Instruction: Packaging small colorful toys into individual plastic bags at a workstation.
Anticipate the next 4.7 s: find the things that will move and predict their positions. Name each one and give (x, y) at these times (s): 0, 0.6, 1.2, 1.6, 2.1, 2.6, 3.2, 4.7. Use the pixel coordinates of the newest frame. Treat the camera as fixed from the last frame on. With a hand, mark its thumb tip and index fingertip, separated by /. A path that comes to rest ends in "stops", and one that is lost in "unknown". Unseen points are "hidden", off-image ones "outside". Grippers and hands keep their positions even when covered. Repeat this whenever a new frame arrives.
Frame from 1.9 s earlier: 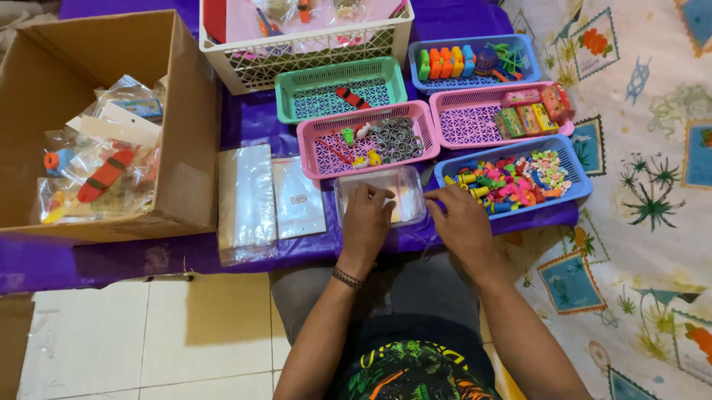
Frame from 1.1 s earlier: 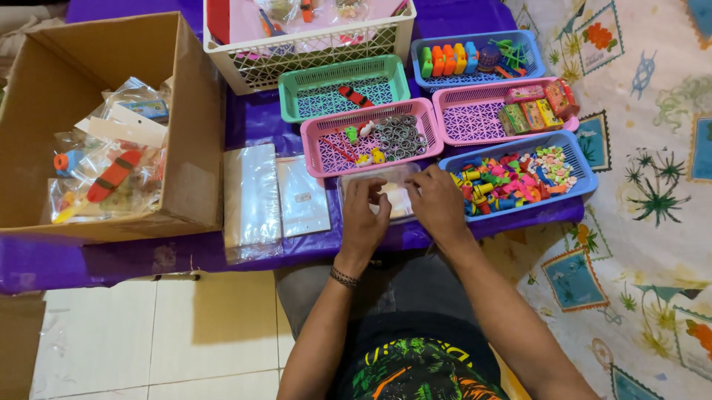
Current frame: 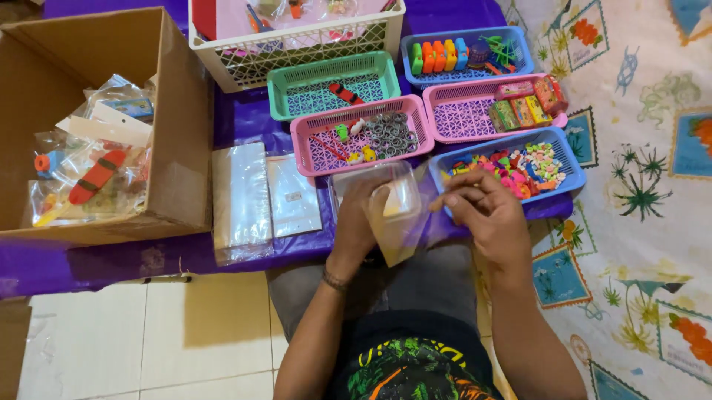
small clear plastic bag: (407, 220) (415, 237) (406, 230) (407, 230) (407, 229) (405, 240) (396, 224) (384, 218)
left hand: (395, 199)/(393, 180) (408, 227)/(414, 214) (404, 218)/(410, 202) (403, 218)/(410, 197) (403, 218)/(407, 199) (403, 221)/(408, 194) (392, 263)/(372, 180) (365, 205)/(379, 185)
right hand: (447, 197)/(446, 182) (425, 207)/(425, 200) (416, 216)/(415, 209) (415, 217)/(411, 200) (416, 209)/(420, 197) (414, 226)/(417, 211) (412, 211)/(415, 206) (405, 227)/(398, 207)

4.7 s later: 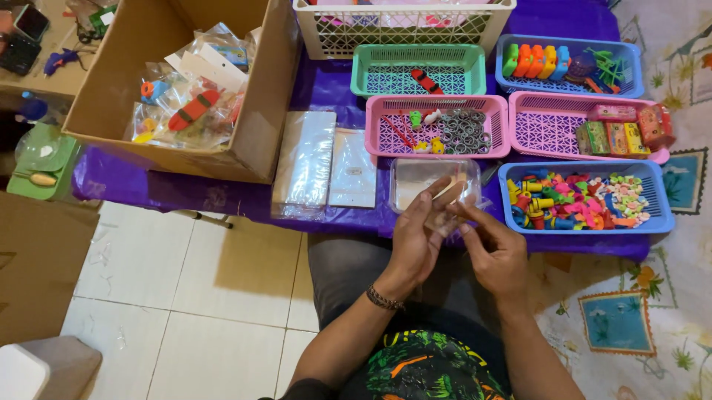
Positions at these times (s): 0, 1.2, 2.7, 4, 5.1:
small clear plastic bag: (445, 211) (466, 211) (467, 156) (417, 186) (439, 135)
green toy camera with red lens: (511, 60) (511, 60) (511, 60) (511, 60) (512, 127)
left hand: (427, 194)/(445, 178) (449, 197)/(466, 177) (460, 134)/(467, 108) (407, 167)/(420, 152) (424, 117)/(438, 100)
right hand: (463, 226)/(461, 204) (457, 228)/(474, 201) (476, 172)/(473, 157) (520, 66)/(526, 62) (526, 146)/(532, 129)

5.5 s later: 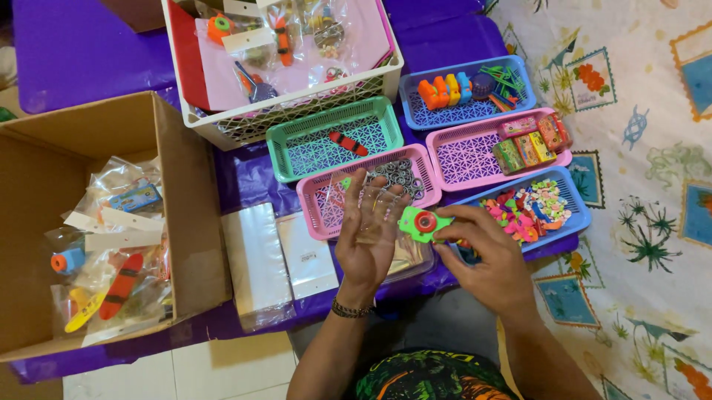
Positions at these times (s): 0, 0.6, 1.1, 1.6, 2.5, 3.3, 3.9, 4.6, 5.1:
small clear plastic bag: (376, 216) (390, 221) (397, 220) (398, 215) (407, 225) (406, 244) (412, 255) (414, 253) (418, 253)
green toy camera with red lens: (423, 224) (398, 226) (398, 227) (396, 218) (402, 227) (405, 251) (411, 268) stops
left hand: (355, 211)/(361, 171) (393, 232)/(376, 184) (394, 235)/(375, 183) (412, 248)/(393, 206) (361, 253)/(382, 205) (391, 260)/(388, 245) (390, 358)/(362, 330) unknown
right hand: (434, 244)/(433, 232) (424, 228)/(425, 223) (426, 237)/(423, 211) (423, 232)/(428, 223) (432, 224)/(439, 196) (425, 241)/(425, 225) (428, 254)/(430, 240) stops

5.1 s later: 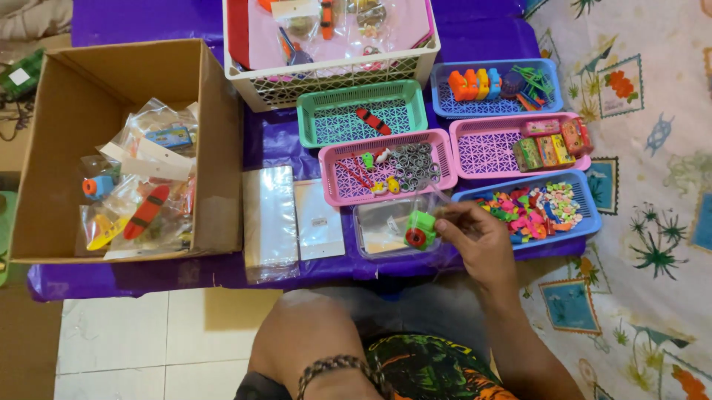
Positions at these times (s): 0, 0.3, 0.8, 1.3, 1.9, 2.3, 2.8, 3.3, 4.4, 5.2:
small clear plastic bag: (423, 224) (426, 221) (424, 215) (421, 220) (428, 225) (429, 228) (430, 233) (425, 235) (415, 238) (413, 239)
green toy camera with red lens: (419, 230) (425, 224) (424, 222) (420, 224) (427, 231) (428, 234) (429, 241) (424, 240) (408, 250) (409, 251)
left hand: outside (435, 219)/(396, 164) (405, 209)/(414, 194) (421, 213)/(420, 185) (425, 208)/(425, 206) (433, 217)/(426, 202) (428, 216)/(426, 208) (423, 218)/(422, 216) (411, 222)/(418, 220) (413, 219)/(418, 217)
right hand: (436, 224)/(440, 211) (444, 211)/(445, 199) (453, 197)/(449, 200) (443, 196)/(441, 198) (429, 207)/(440, 182) (430, 201)/(440, 183) (430, 209)/(440, 189) (439, 203)/(442, 189) (442, 199)/(445, 198) (457, 194)/(457, 194)

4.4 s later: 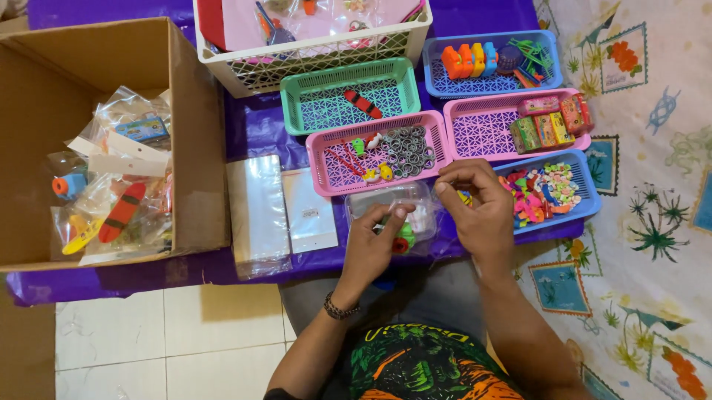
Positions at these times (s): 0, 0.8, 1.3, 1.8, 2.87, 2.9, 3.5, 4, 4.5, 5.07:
small clear plastic bag: (409, 226) (407, 226) (390, 210) (399, 216) (420, 205) (420, 205) (424, 209) (415, 201) (416, 209) (396, 216)
green toy camera with red lens: (403, 238) (404, 238) (388, 214) (397, 223) (420, 212) (419, 212) (422, 214) (412, 203) (421, 211) (396, 220)
left hand: (405, 209)/(412, 206) (407, 205)/(413, 203) (377, 185)/(391, 182) (390, 189)/(405, 188) (393, 189)/(397, 176) (393, 189)/(396, 175) (398, 197)/(407, 190) (397, 191)/(386, 168) (380, 196)/(379, 167) (386, 212)/(379, 199)
right hand: (437, 183)/(440, 182) (452, 177)/(453, 178) (435, 259)/(429, 255) (442, 204)/(448, 181) (457, 181)/(458, 172) (458, 181)/(460, 172) (466, 192)/(468, 198) (482, 201)/(467, 199) (440, 181)/(443, 183) (412, 190)/(416, 199)

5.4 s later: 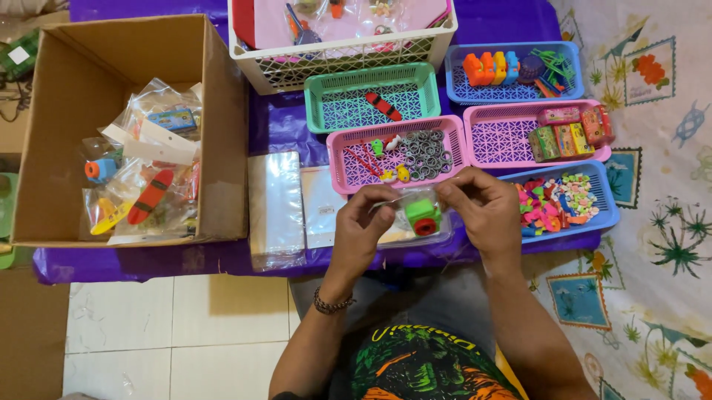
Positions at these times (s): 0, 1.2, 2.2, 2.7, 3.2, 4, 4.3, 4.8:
small clear plastic bag: (418, 214) (210, 225) (186, 211) stops
green toy camera with red lens: (423, 217) (212, 226) (186, 212) stops
left hand: (395, 207)/(397, 196) (224, 239)/(204, 226) (215, 234)/(181, 226) (325, 246)/(324, 244) (323, 238)/(323, 236) (328, 256)/(325, 251) (325, 248)/(323, 247) (306, 245)/(312, 245)
right hand: (439, 187)/(442, 194) (232, 231)/(229, 197) (341, 246)/(340, 239) (336, 234)/(336, 232) (335, 229)/(333, 226) (352, 239)/(331, 231) (352, 237)/(330, 224) (335, 246)/(327, 226)

